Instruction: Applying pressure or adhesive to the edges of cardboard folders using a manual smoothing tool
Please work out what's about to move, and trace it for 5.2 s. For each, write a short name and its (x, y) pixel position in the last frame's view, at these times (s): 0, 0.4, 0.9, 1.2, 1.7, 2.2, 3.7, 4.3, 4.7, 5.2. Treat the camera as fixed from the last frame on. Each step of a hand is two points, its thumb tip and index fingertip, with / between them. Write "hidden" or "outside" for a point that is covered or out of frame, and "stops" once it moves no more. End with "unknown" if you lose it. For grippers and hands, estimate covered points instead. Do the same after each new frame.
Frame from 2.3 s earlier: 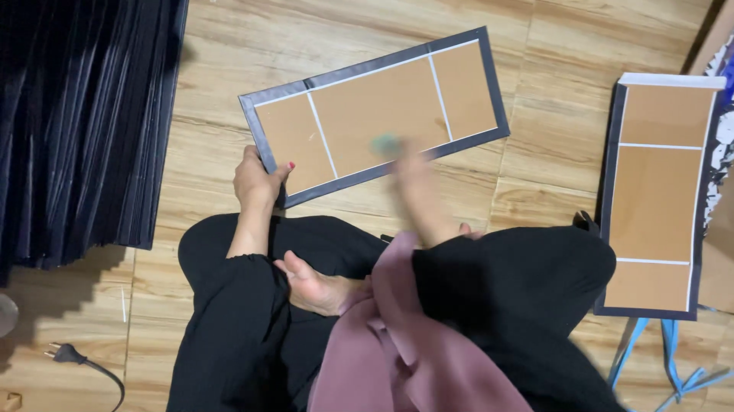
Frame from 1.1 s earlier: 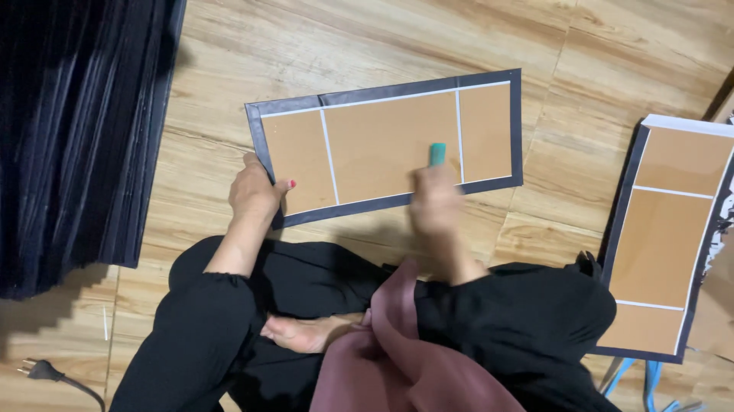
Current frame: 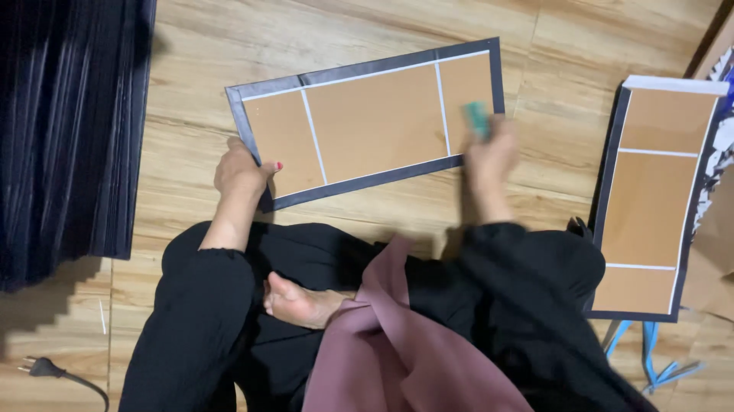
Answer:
teal smoothing tool: (477, 120) (279, 199) (408, 144) (365, 166) (465, 226) outside (285, 93) (307, 65) (479, 49) (388, 44)
black-bordered cardboard folder: (373, 124) (373, 124) (366, 126) (366, 133) (374, 151) (374, 151) (375, 126) (373, 128) (375, 133) (374, 127)
left hand: (275, 166)/(240, 148) (276, 167)/(240, 147) (274, 168)/(240, 148) (274, 170)/(244, 152) (200, 260)/(146, 239) (88, 370)/(108, 318) (288, 179)/(253, 112) stops
right hand: (475, 137)/(488, 121) (283, 214)/(285, 199) (406, 158)/(416, 145) (365, 182)/(373, 168) (462, 240)/(470, 224) outside (308, 108)/(310, 89) (348, 91)/(351, 77) (468, 63)/(476, 51) (394, 78)/(394, 68)

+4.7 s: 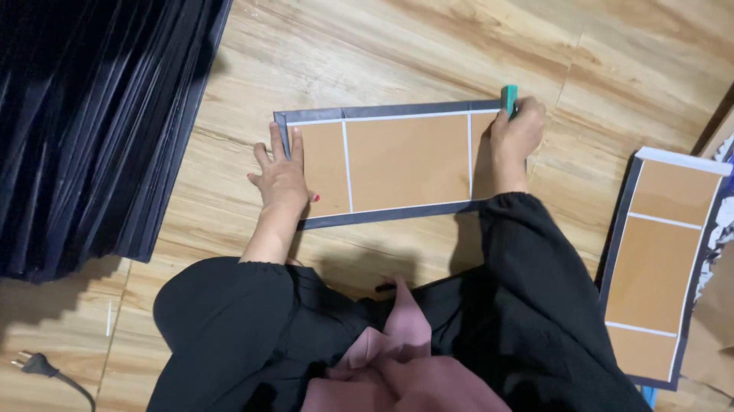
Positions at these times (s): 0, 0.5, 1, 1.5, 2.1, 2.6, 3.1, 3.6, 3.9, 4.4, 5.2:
teal smoothing tool: (509, 100) (429, 86) (331, 149) (362, 191) (404, 193) (500, 183) (499, 180) (559, 219) (520, 231) (521, 219) (503, 138)
black-bordered cardboard folder: (406, 164) (406, 158) (403, 158) (402, 160) (402, 162) (403, 159) (407, 153) (434, 194) (387, 227) (397, 215) outside
left hand: (316, 198)/(295, 130) (317, 199)/(296, 131) (314, 199)/(295, 131) (315, 204)/(296, 136) (315, 204)/(296, 141) (315, 184)/(271, 151) (315, 130)/(304, 120) (304, 209)/(323, 212) (264, 288)/(300, 286) (298, 263)/(307, 230) (436, 93)/(461, 35)
right hand: (498, 110)/(507, 101) (430, 115)/(431, 106) (348, 164)/(353, 153) (383, 205)/(390, 187) (410, 216)/(414, 203) (493, 195)/(505, 189) (495, 192)/(509, 185) (579, 221)/(556, 215) (498, 245)/(506, 240) (496, 230)/(510, 219) (483, 143)/(494, 139)

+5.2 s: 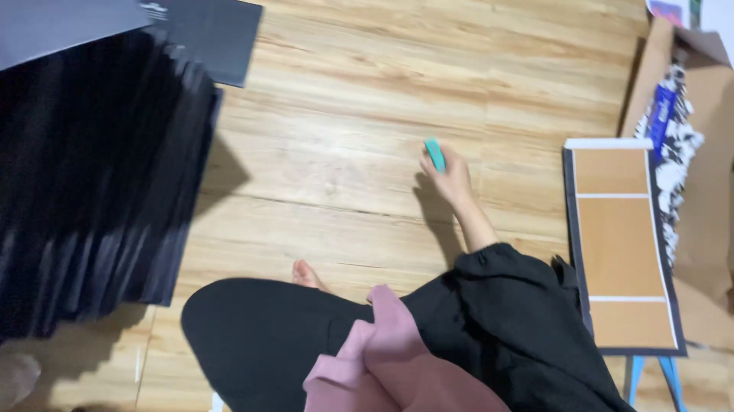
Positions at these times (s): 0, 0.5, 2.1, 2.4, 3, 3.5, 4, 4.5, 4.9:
teal smoothing tool: (436, 154) (480, 192) (478, 203) (475, 206) (464, 218) (457, 250) (441, 261) (527, 149) (520, 118)
black-bordered cardboard folder: (63, 25) hidden (21, 42) stops
cardboard folder with white flaps: hidden hidden hidden hidden hidden hidden (552, 92) (552, 92) (550, 75)
left hand: (347, 122)/(354, 85) (399, 178)/(389, 144) unknown
right hand: (421, 161)/(430, 157) (468, 191)/(477, 193) (467, 207)/(478, 204) (466, 211)/(477, 202) (459, 229)/(468, 214) (463, 259)/(468, 249) (451, 269)/(454, 258) (519, 157)/(530, 148) (529, 121)/(535, 114)

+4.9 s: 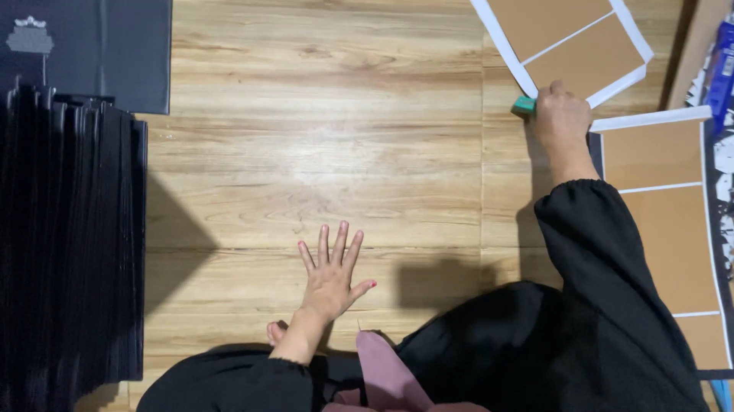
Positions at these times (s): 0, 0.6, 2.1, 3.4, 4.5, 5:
teal smoothing tool: (524, 106) (321, 338) (407, 240) (417, 275) (377, 220) (373, 198)
cardboard folder with white flaps: (564, 40) (321, 196) (302, 196) (297, 202) (296, 199) (297, 196)
left hand: (376, 283)/(361, 233) (309, 231)/(295, 195) (332, 217)/(359, 167) (329, 198)/(352, 175) (334, 215)/(344, 166) (331, 216)/(327, 149)
right hand: (537, 109)/(544, 101) (335, 319)/(329, 315) (403, 254)/(404, 218) (420, 277)/(423, 270) (385, 222)/(386, 217) (382, 208)/(387, 203)

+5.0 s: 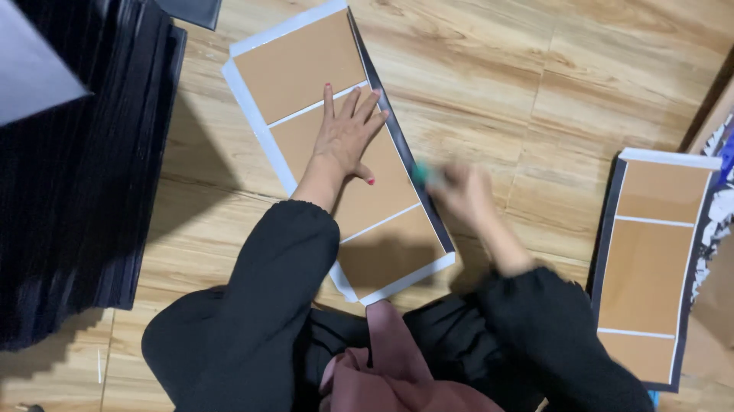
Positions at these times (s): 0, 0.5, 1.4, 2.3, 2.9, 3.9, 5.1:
teal smoothing tool: (422, 174) (381, 98) (352, 53) (351, 0) (387, 149) (459, 254) (519, 216)
cardboard folder with white flaps: (338, 154) (337, 157) (340, 161) (342, 161) (341, 163) (345, 168) (367, 174)
left hand: (373, 183)/(387, 114) (371, 179)/(381, 107) (370, 175)/(365, 97) (368, 176)/(367, 85) (368, 178)/(365, 88) (402, 205)/(438, 189) (451, 271)/(455, 250)
right hand: (429, 186)/(435, 182) (383, 108)/(384, 98) (365, 67)/(365, 55) (354, 24)/(356, 16) (399, 158)/(398, 153) (469, 260)/(472, 248) (520, 209)/(532, 203)

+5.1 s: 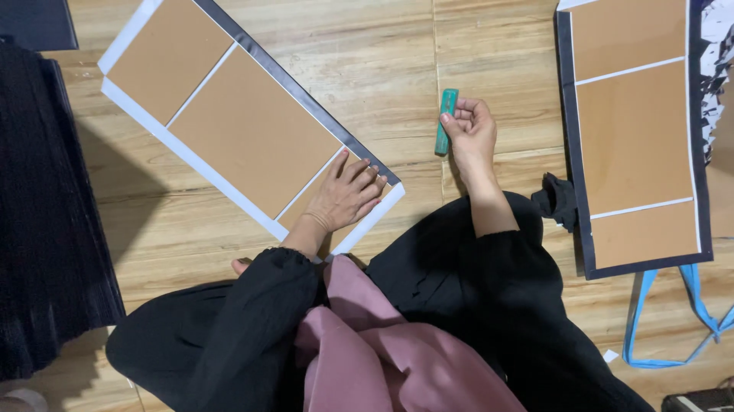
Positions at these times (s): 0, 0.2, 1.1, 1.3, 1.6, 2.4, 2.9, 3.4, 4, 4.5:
teal smoothing tool: (446, 121) (449, 116) (457, 123) (455, 149) (445, 179) (404, 152) (378, 170) (367, 147) (364, 186) (360, 187)
cardboard folder with white flaps: (252, 132) (250, 131) (246, 56) (244, 30) (232, 100) (258, 109) (251, 115) (238, 125) (231, 132) (225, 152)
left hand: (381, 202)/(383, 180) (361, 205)/(381, 158) unknown
right hand: (443, 112)/(455, 101) (448, 109)/(461, 99) (468, 110)/(448, 97) (476, 110)/(461, 89) (440, 132)/(421, 130) (388, 174)/(403, 145) (376, 178)/(365, 147) (370, 154)/(356, 131) (365, 189)/(365, 179) (365, 193)/(364, 184)

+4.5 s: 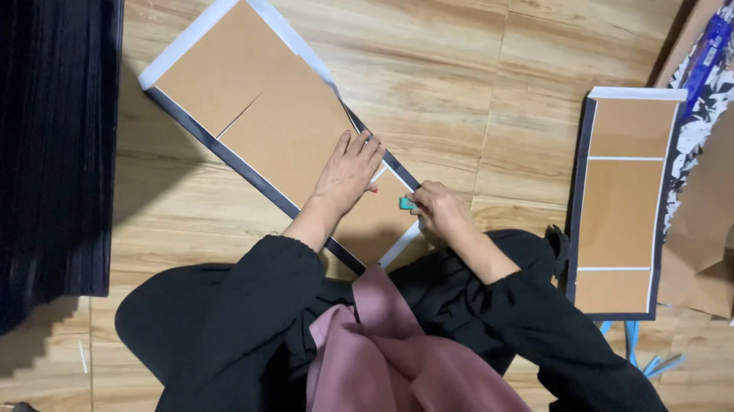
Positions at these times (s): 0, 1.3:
teal smoothing tool: (407, 203) (386, 153)
cardboard folder with white flaps: (284, 137) (299, 148)
left hand: (374, 189)/(381, 147) (310, 112)/(324, 96)
right hand: (411, 209)/(413, 200) (386, 159)/(388, 144)

